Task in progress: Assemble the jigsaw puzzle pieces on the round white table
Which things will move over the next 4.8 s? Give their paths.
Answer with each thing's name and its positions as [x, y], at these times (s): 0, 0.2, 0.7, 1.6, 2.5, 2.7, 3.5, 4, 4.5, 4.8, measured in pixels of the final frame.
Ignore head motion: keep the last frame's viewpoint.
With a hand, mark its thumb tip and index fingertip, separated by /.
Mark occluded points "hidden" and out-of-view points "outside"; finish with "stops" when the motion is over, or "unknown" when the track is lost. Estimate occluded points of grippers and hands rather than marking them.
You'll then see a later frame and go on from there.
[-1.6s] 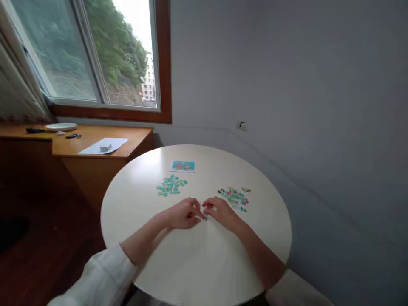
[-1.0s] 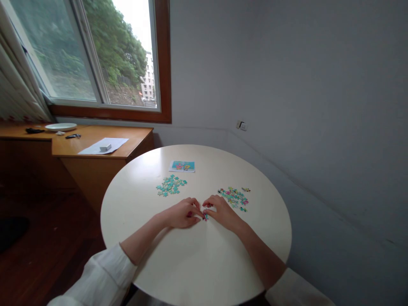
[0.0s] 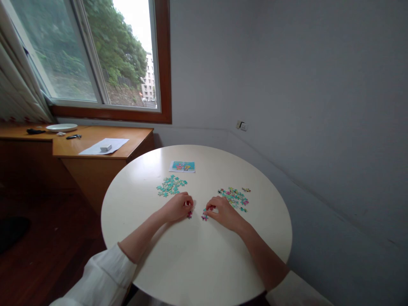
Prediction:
pink puzzle piece: [189, 216] [189, 216] [189, 216] [190, 212] [191, 210] [191, 210] [191, 209] [194, 207] [191, 202] [193, 203]
left hand: [189, 206]/[192, 209] [188, 206]/[191, 209] [190, 205]/[189, 208] [192, 216]/[191, 210] [188, 211]/[194, 209] [188, 211]/[194, 210] [190, 212]/[195, 207] [191, 211]/[195, 209] [193, 204]/[196, 204] [195, 202]/[193, 204]
right hand: [204, 213]/[206, 212] [205, 221]/[206, 211] [205, 222]/[205, 212] [202, 222]/[202, 212] [204, 209]/[204, 208] stops

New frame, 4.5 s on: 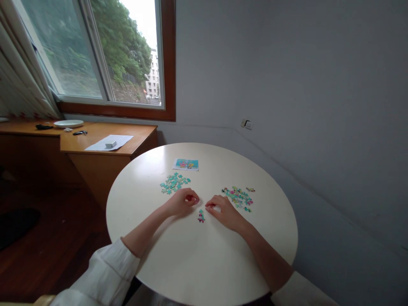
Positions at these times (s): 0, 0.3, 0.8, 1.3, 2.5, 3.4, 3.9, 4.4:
joined teal and pink puzzle pieces: [201, 216] [201, 216] [201, 216] [201, 216] [199, 209] stops
pink puzzle piece: [194, 200] [196, 201] [198, 201] [201, 205] [207, 198] [208, 196] [205, 200] [203, 205]
left hand: [196, 202]/[199, 203] [198, 201]/[197, 202] [198, 200]/[196, 201] [201, 206]/[199, 206] [199, 214]/[200, 210] [196, 206]/[199, 208] stops
right hand: [207, 208]/[206, 208] [207, 208]/[206, 209] [208, 205]/[206, 207] [203, 207]/[203, 209] [210, 200]/[209, 205] [209, 198]/[210, 199] [206, 203]/[207, 202] [203, 207]/[204, 207]

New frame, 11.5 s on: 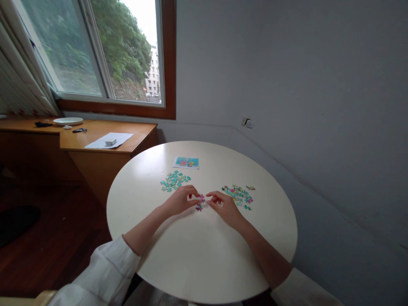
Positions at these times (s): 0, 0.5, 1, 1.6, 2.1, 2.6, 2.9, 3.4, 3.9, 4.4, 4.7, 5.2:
pink puzzle piece: [202, 199] [202, 201] [202, 203] [202, 203] [202, 204] [202, 206] stops
left hand: [202, 201]/[200, 200] [202, 203]/[200, 204] [202, 205]/[200, 206] [201, 205]/[201, 206] [201, 206]/[200, 207] [201, 205]/[199, 206] [199, 205]/[200, 209] [195, 206]/[202, 203] [195, 209]/[201, 207] [196, 209]/[200, 207] [197, 209]/[200, 207] [194, 204]/[199, 207]
right hand: [208, 201]/[206, 197] [204, 206]/[203, 200] [204, 206]/[203, 202] [204, 206]/[203, 202] [204, 207]/[203, 203] [205, 207]/[203, 206] [205, 209]/[204, 209] [208, 203]/[205, 204] [208, 203]/[203, 200] [206, 205]/[203, 205] stops

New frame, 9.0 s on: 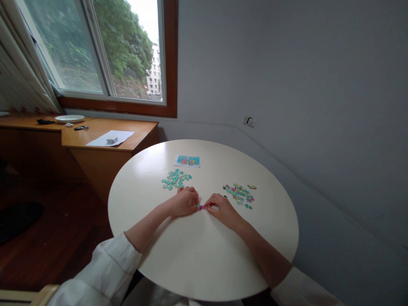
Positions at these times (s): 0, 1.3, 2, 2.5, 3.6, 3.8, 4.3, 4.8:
left hand: [199, 209]/[196, 207] [195, 199]/[195, 201] [193, 197]/[195, 199] [193, 197]/[195, 199] [196, 202]/[198, 201] [198, 204]/[198, 202] [196, 201]/[197, 202] [193, 198]/[196, 200]
right hand: [208, 207]/[204, 209] [203, 213]/[199, 205] [202, 214]/[198, 199] [201, 214]/[199, 198] [204, 214]/[199, 199] [204, 213]/[200, 200] [204, 210]/[202, 198] [226, 190]/[222, 190]

